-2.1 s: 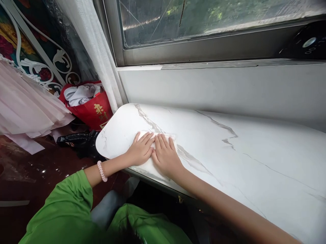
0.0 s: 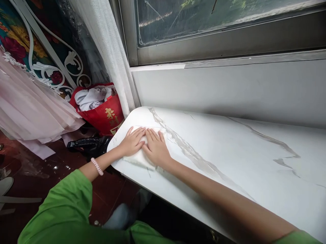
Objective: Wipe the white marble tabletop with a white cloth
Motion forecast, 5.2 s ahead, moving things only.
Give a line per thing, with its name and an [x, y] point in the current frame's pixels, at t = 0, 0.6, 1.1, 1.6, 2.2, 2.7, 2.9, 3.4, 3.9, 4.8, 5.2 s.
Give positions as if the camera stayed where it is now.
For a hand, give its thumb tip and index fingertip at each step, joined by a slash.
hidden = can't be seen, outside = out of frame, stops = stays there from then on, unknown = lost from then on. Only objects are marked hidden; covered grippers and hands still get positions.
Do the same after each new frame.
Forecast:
white cloth: [144, 149] [146, 115] [140, 124] [125, 154] [137, 129] [149, 114] [148, 117] [146, 165] [161, 133] [176, 136] [188, 183]
left hand: [143, 141]/[148, 132] [146, 109]/[150, 105] [139, 119]/[143, 114] [124, 147]/[128, 138] [137, 123]/[141, 117] [149, 109]/[152, 105] [148, 112]/[152, 107] [145, 157]/[150, 145] [159, 127]/[160, 119] [175, 129]/[178, 122] [188, 172]/[191, 157]
right hand: [144, 143]/[145, 131] [146, 110]/[148, 103] [139, 121]/[141, 112] [122, 152]/[125, 137] [137, 124]/[139, 115] [150, 110]/[151, 103] [149, 113]/[150, 106] [146, 161]/[145, 144] [162, 128]/[159, 117] [179, 133]/[176, 121] [191, 178]/[186, 156]

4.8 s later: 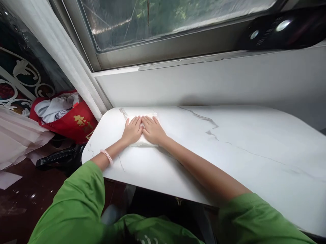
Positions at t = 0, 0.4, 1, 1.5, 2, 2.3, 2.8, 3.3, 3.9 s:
white cloth: [143, 131] [153, 167] [158, 158] [154, 117] [156, 118] [166, 140] [185, 173] [180, 120] [181, 113]
left hand: [141, 125]/[143, 118] [151, 158]/[153, 145] [154, 150]/[155, 139] [152, 112]/[155, 106] [154, 114]/[156, 108] [163, 134]/[164, 124] [187, 167]/[185, 149] [178, 113]/[182, 107] [179, 107]/[181, 101]
right hand: [144, 127]/[141, 118] [153, 163]/[149, 146] [157, 150]/[150, 136] [155, 111]/[153, 105] [158, 113]/[155, 106] [167, 133]/[162, 122] [190, 163]/[179, 146] [182, 114]/[180, 105] [183, 108]/[181, 100]

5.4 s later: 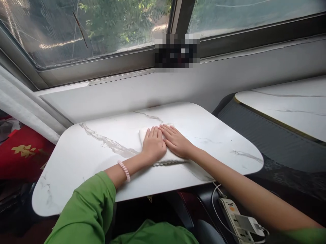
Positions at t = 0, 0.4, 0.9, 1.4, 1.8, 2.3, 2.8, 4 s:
white cloth: [163, 146] [151, 122] [152, 117] [184, 150] [197, 159] [174, 125] [168, 114] [229, 159]
left hand: [163, 140]/[160, 129] [150, 116]/[149, 111] [150, 112]/[149, 107] [190, 145]/[183, 132] [203, 155]/[193, 139] [174, 119]/[171, 112] [167, 108]/[167, 104] [241, 153]/[226, 137]
right hand: [164, 138]/[157, 127] [152, 115]/[148, 110] [153, 112]/[148, 107] [189, 143]/[178, 130] [201, 151]/[188, 136] [174, 119]/[166, 112] [170, 108]/[165, 103] [234, 149]/[218, 134]

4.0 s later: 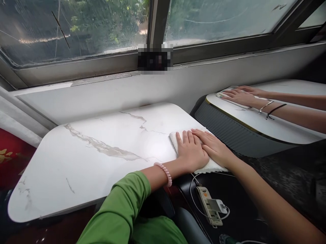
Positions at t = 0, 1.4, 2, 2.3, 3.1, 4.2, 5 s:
white cloth: [198, 152] [180, 125] [189, 150] [170, 134] [152, 121] [138, 134] [132, 121]
left hand: [205, 147]/[195, 134] [183, 121]/[178, 114] [194, 145]/[189, 132] [171, 129]/[170, 121] [152, 118]/[151, 111] [138, 129]/[138, 121] [131, 118]/[131, 112]
right hand: [201, 144]/[190, 132] [183, 120]/[176, 114] [193, 142]/[184, 131] [172, 128]/[166, 120] [154, 117]/[149, 111] [140, 127]/[136, 121] [133, 117]/[130, 111]

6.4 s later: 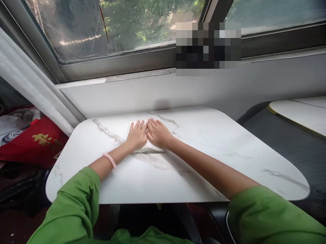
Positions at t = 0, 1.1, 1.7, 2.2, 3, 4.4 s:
white cloth: [147, 137] [147, 157] [145, 177] [126, 133] [125, 133] [105, 128]
left hand: [145, 132]/[146, 124] [146, 149]/[147, 139] [143, 171]/[144, 155] [123, 129]/[126, 123] [123, 130]/[124, 123] [102, 121]/[107, 119]
right hand: [147, 131]/[146, 123] [149, 148]/[146, 136] [146, 168]/[142, 152] [127, 128]/[125, 121] [126, 129]/[125, 122] [105, 122]/[105, 118]

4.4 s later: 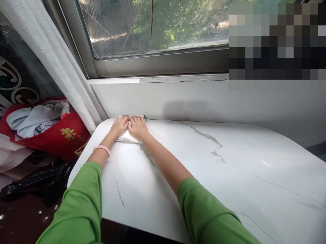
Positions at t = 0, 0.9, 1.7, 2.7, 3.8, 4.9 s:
white cloth: [128, 130] [128, 150] [118, 179] [111, 132] [94, 174] [117, 139]
left hand: [127, 122]/[132, 120] [127, 141]/[132, 136] [115, 166]/[120, 155] [109, 126]/[114, 122] [91, 165]/[96, 155] [115, 133]/[119, 127]
right hand: [130, 124]/[129, 120] [130, 144]/[130, 133] [118, 170]/[118, 154] [111, 127]/[112, 120] [93, 167]/[96, 153] [117, 133]/[117, 126]

